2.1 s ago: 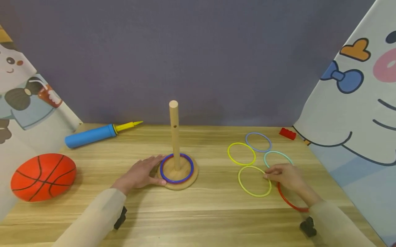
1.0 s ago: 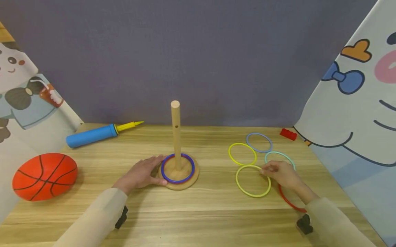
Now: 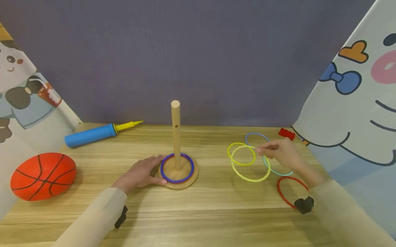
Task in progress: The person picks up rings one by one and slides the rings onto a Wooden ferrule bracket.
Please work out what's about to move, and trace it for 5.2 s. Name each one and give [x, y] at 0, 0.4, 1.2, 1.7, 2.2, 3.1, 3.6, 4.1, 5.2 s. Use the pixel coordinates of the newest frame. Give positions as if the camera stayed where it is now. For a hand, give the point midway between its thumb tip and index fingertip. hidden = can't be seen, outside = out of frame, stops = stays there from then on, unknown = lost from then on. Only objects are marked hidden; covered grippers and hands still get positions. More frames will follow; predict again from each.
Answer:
pale yellow ring: [251, 163] [240, 145] [195, 105] [179, 112] [178, 144] [177, 168] stops
right hand: [259, 151] [249, 132] [208, 92] [193, 103] [191, 134] [188, 157] [188, 156] [190, 154] [224, 153]

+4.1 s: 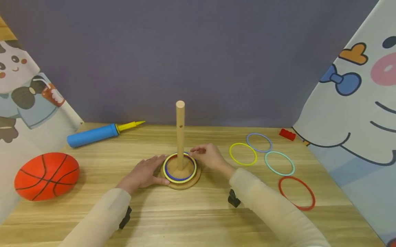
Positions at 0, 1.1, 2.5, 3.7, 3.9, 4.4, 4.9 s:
red ring: [296, 193] [296, 193] [296, 193] [296, 192] [297, 192] [294, 189] [285, 179]
right hand: [192, 154] [227, 153] [301, 172] [302, 183] [303, 182] [302, 180] [291, 167]

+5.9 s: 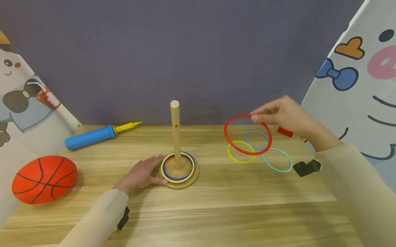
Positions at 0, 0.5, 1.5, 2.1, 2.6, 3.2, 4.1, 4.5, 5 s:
red ring: [248, 134] [220, 110] [178, 132] [177, 157] [177, 164] stops
right hand: [254, 118] [227, 93] [188, 119] [186, 145] [187, 153] [186, 152] [190, 150] [204, 149] [228, 146]

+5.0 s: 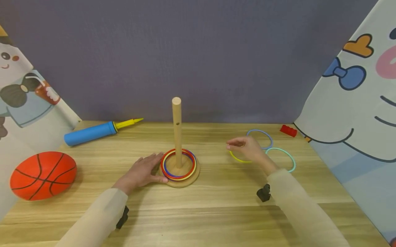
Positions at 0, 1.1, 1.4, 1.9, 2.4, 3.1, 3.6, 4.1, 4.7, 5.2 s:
bright yellow ring: [243, 151] [243, 151] [243, 151] [238, 155] [237, 156] [240, 155] [237, 151] [230, 138] [223, 109] [198, 92]
right hand: [230, 145] [256, 146] [257, 148] [252, 152] [250, 153] [251, 148] [248, 142] [242, 129] [235, 98] [213, 82]

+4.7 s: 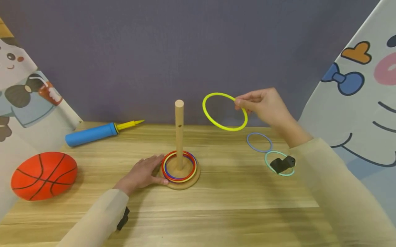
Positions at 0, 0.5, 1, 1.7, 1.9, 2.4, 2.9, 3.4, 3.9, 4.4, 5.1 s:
bright yellow ring: [225, 112] [201, 95] [182, 111] [178, 146] [176, 157] [178, 164] stops
right hand: [237, 101] [215, 85] [197, 102] [190, 136] [188, 146] [189, 153] [190, 153] [191, 152] [220, 152] [263, 151] [294, 157]

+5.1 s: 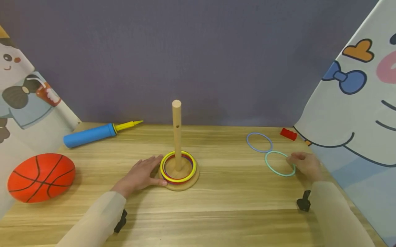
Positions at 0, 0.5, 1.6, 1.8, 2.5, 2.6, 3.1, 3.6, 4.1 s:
mint green ring: [280, 163] [280, 164] [265, 149] [257, 142] [219, 104] [211, 101] [182, 113] [178, 146] [180, 161]
right hand: [294, 157] [294, 161] [276, 139] [268, 130] [229, 89] [221, 86] [193, 98] [186, 132] [187, 148]

